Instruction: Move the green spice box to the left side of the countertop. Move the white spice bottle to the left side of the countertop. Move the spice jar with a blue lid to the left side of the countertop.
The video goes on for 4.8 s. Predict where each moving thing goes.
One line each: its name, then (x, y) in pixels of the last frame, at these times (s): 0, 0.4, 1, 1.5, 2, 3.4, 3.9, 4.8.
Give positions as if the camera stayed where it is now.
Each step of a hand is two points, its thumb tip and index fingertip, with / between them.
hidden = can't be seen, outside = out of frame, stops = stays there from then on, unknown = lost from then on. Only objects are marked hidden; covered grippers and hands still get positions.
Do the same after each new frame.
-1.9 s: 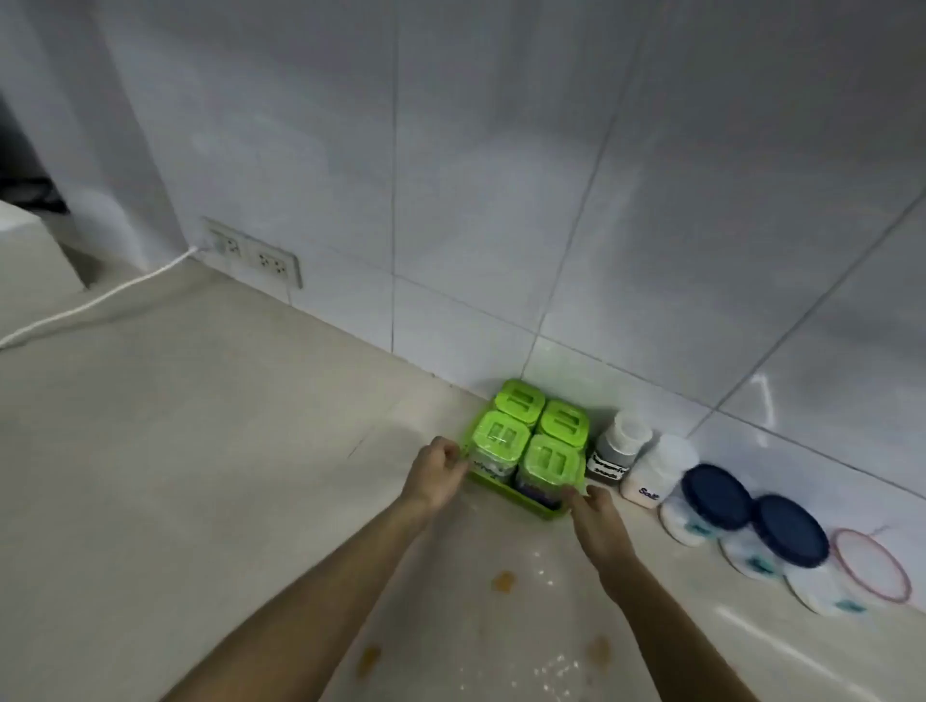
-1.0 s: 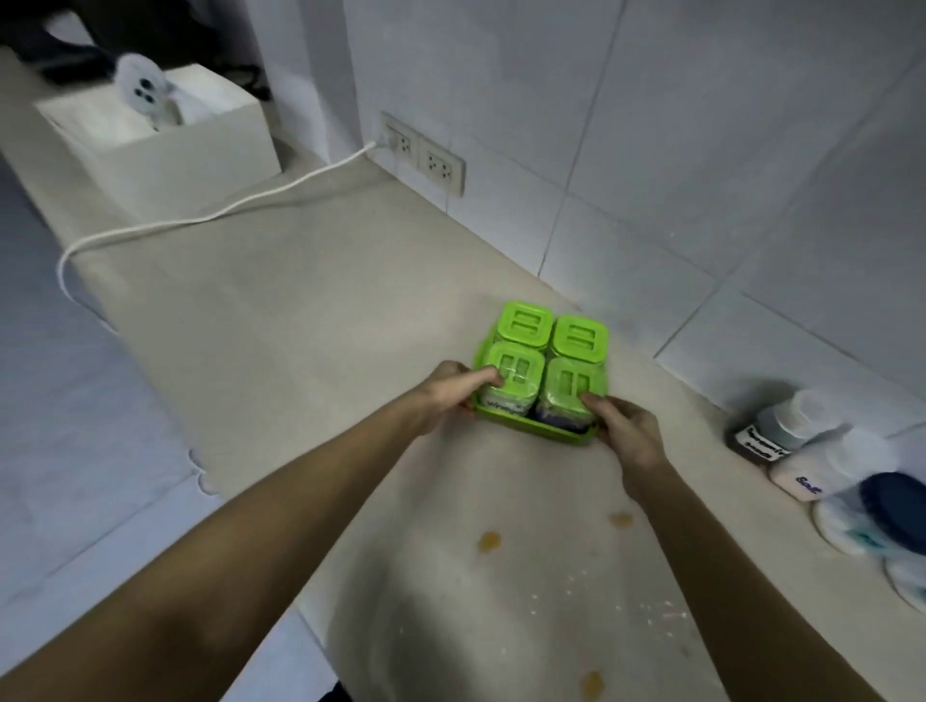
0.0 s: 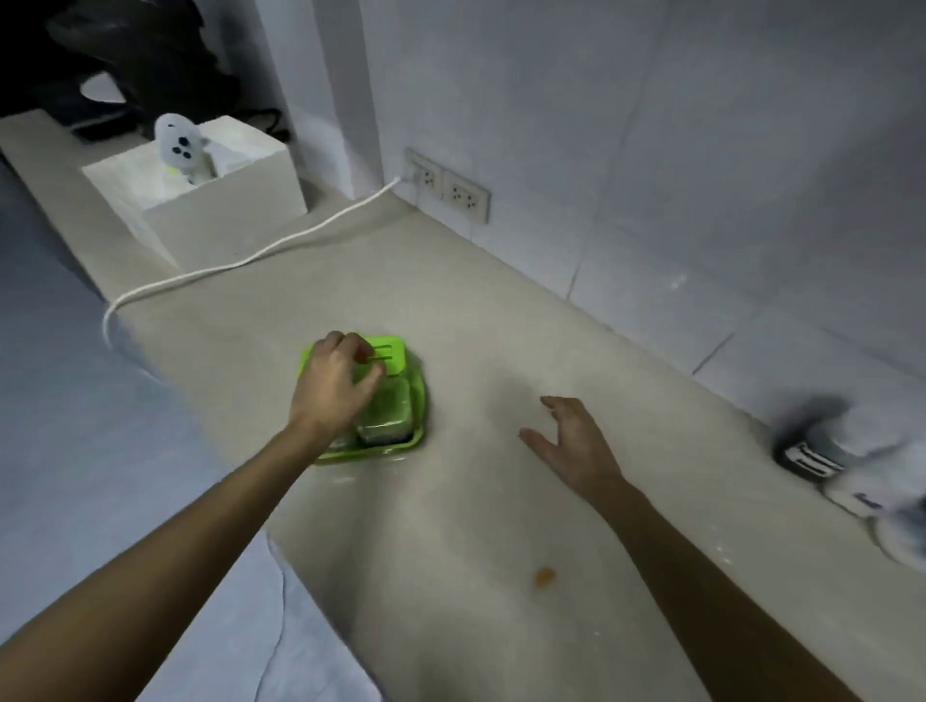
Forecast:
dark spice bottle with black label: (825, 446) (825, 446) (827, 449) (573, 395) (437, 355) hidden hidden (440, 341)
white salt bottle: (883, 479) (883, 479) (875, 475) (660, 397) (486, 354) (481, 347) stops
spice jar with blue lid: (906, 536) (906, 536) (906, 536) (906, 536) (906, 536) (906, 536) outside (472, 401)
spice jar with blue lid: outside outside outside outside outside outside outside (540, 406)
left hand: (389, 366)/(379, 363) (739, 418)/(738, 395) (857, 441)/(875, 411) (583, 392)/(589, 352) (435, 347)/(440, 314) outside outside (490, 421)/(470, 374)
right hand: (535, 433)/(554, 404) (911, 501)/(925, 474) (898, 476)/(924, 439) (669, 404)/(687, 361) (474, 349)/(486, 310) outside outside (530, 435)/(556, 373)

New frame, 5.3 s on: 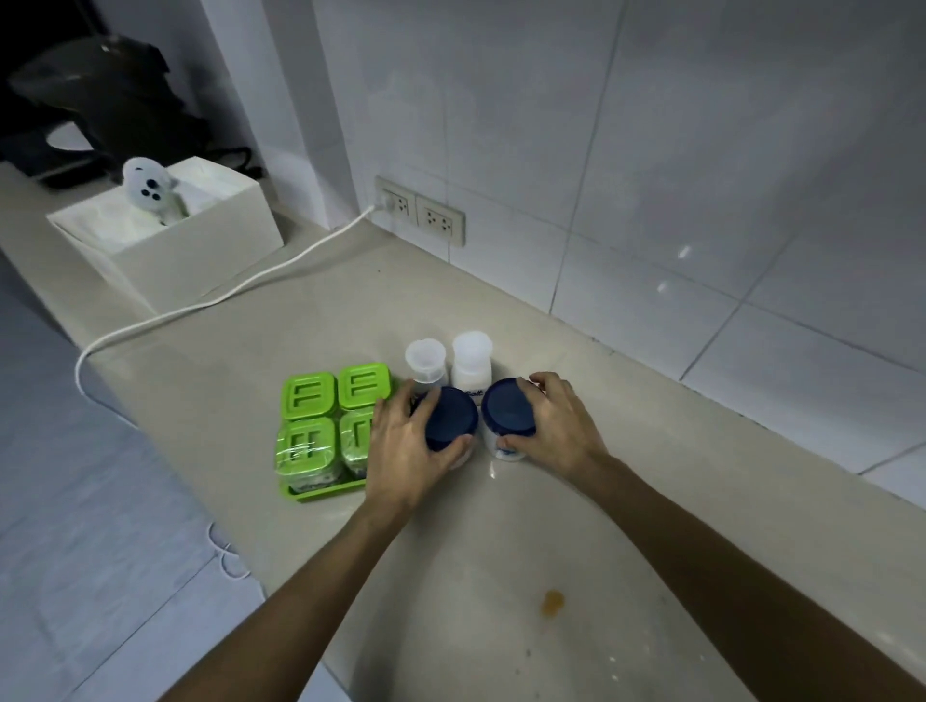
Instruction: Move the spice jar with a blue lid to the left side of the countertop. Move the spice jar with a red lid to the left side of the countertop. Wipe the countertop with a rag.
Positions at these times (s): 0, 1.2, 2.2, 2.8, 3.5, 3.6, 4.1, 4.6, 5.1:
spice jar with red-rimmed lid: hidden outside (539, 485) (489, 473) stops
left hand: (464, 435)/(434, 396) outside (466, 590)/(464, 564) (474, 677)/(480, 647) outside outside outside outside/(543, 662) outside/(486, 614)
right hand: (497, 437)/(519, 374) outside (513, 525)/(567, 452) (515, 571)/(574, 522) outside outside outside outside outside/(637, 701)

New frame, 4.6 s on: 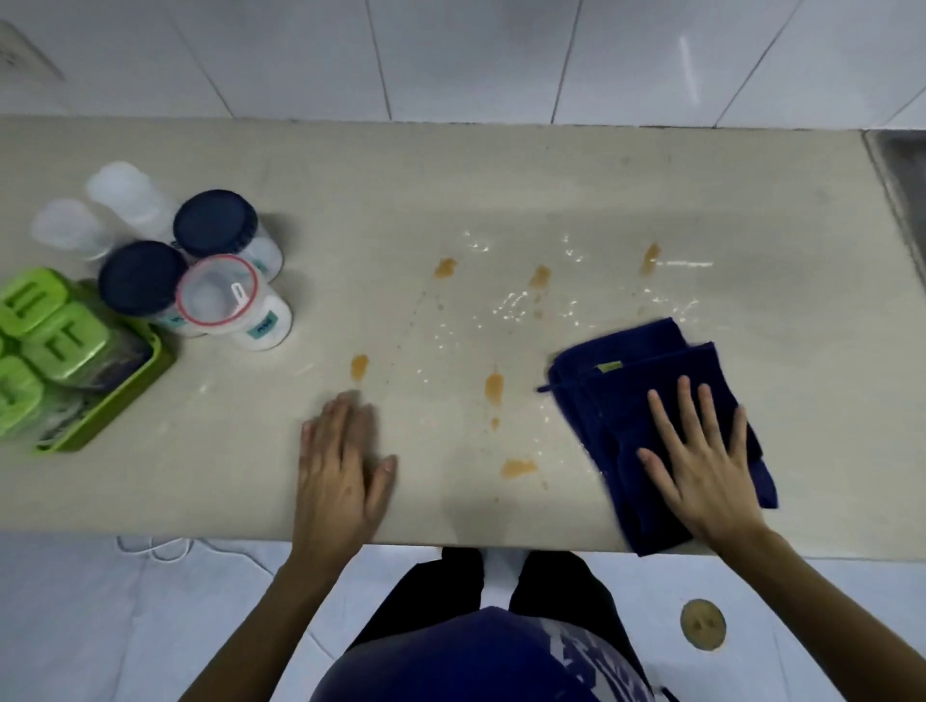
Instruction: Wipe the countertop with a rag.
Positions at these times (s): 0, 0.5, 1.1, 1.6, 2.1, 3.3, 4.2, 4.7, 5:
dark blue rag: (658, 434) (463, 416) (380, 410) (527, 336) (426, 388) (583, 288) (482, 258) (496, 244) (542, 232)
left hand: (386, 455)/(362, 407) (344, 464)/(307, 410) (324, 452)/(288, 407) (296, 446)/(270, 411) (306, 442)/(265, 404) (419, 359)/(384, 323) (423, 356)/(385, 322) (419, 356)/(383, 321) (416, 360)/(382, 325)
right hand: (646, 447)/(662, 399) (421, 446)/(443, 383) (363, 435)/(347, 391) (504, 352)/(516, 313) (455, 402)/(441, 363) (541, 316)/(560, 270) (451, 300)/(445, 252) (492, 260)/(485, 224) (499, 251)/(527, 212)

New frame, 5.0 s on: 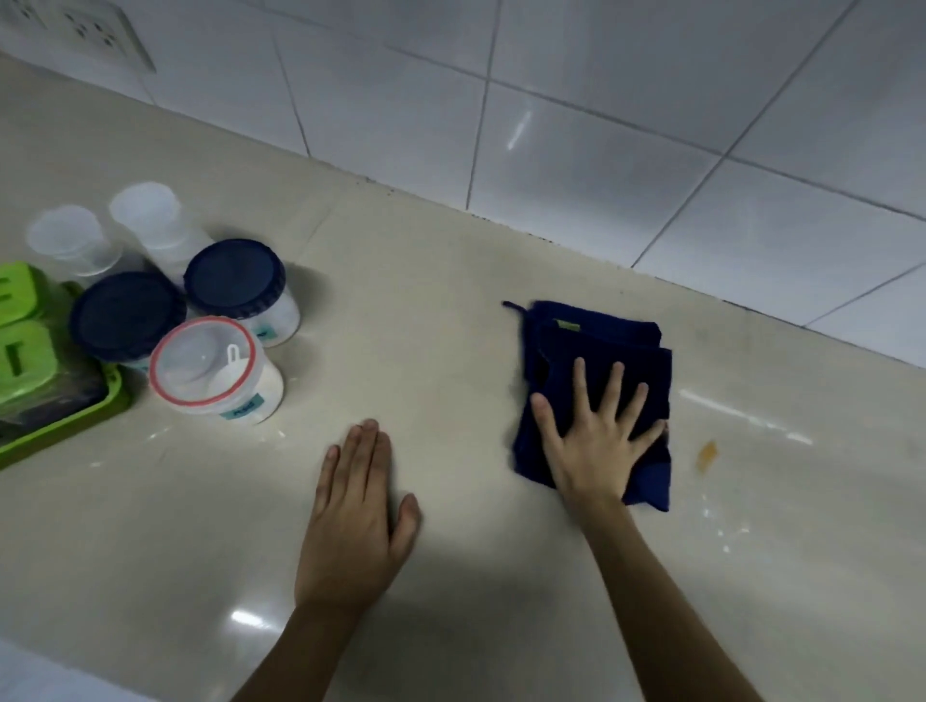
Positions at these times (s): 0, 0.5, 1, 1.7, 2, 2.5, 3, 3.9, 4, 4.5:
dark blue rag: (595, 402) (549, 436) (654, 489) (685, 556) (591, 510) (731, 564) (757, 602) (768, 653) (714, 623) (498, 631)
left hand: (404, 499)/(380, 440) (404, 505)/(392, 449) (403, 504)/(391, 447) (403, 503)/(393, 446) (404, 502)/(393, 445) (406, 503)/(394, 446) (401, 501)/(392, 446) (370, 564)/(367, 500) (369, 566)/(367, 502) (482, 700)/(501, 623)
right hand: (538, 399)/(581, 361) (567, 480)/(580, 430) (624, 513)/(652, 477) (619, 563)/(651, 528) (595, 562)/(611, 512) (661, 557)/(704, 533) (725, 630)/(757, 593) (724, 681)/(763, 647) (665, 660)/(696, 618) outside/(550, 674)

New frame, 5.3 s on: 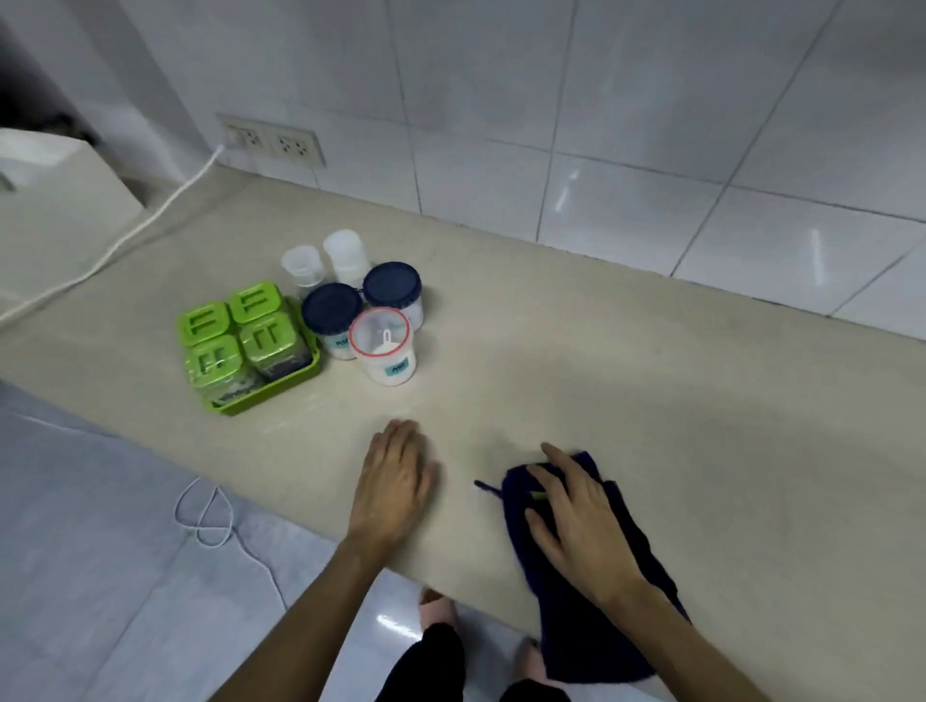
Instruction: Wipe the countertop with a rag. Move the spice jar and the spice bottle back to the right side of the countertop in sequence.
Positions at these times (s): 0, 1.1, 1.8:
spice jar with red-rimmed lid: (383, 344) (596, 328) (829, 308)
dark blue rag: (586, 567) (579, 514) (579, 514)
left hand: (428, 458)/(414, 439) (517, 379)/(506, 359) (672, 394)/(658, 367)
right hand: (524, 506)/(524, 468) (571, 341)/(626, 298) (802, 311)/(876, 285)

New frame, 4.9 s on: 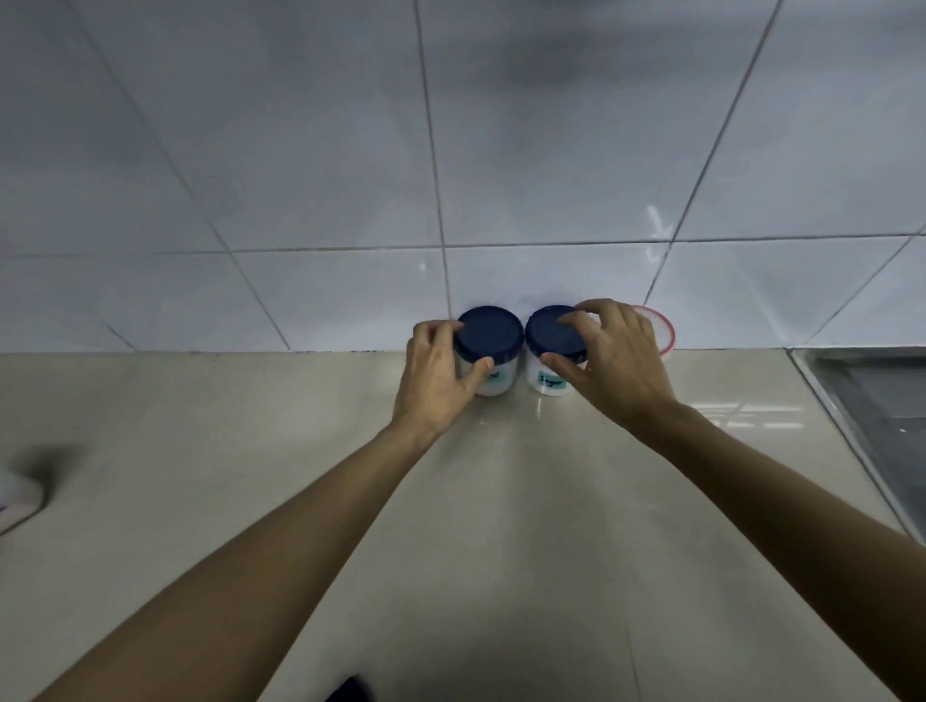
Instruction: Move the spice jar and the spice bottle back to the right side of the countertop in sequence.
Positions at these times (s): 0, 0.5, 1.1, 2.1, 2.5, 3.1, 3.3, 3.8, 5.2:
green spice box set on tray: outside outside outside outside outside outside outside outside (259, 383)
dark spice bottle with black label: outside outside outside (295, 368) (372, 343) (378, 335) stops
white salt bottle: (14, 501) (14, 501) outside (403, 340) (429, 341) (421, 336) stops
spice jar with blue lid: (489, 349) (467, 356) stops
left hand: (488, 360)/(461, 322) (165, 523)/(170, 486) outside (299, 362)/(306, 316) (376, 333)/(376, 295) (274, 415)/(288, 390) (93, 611)/(118, 569) outside (207, 394)/(222, 413)
right hand: (547, 361)/(567, 324) (320, 476)/(324, 446) outside (391, 339)/(393, 293) (418, 330)/(421, 289) (355, 417)/(358, 388) (214, 519)/(218, 492) outside (299, 406)/(302, 419)

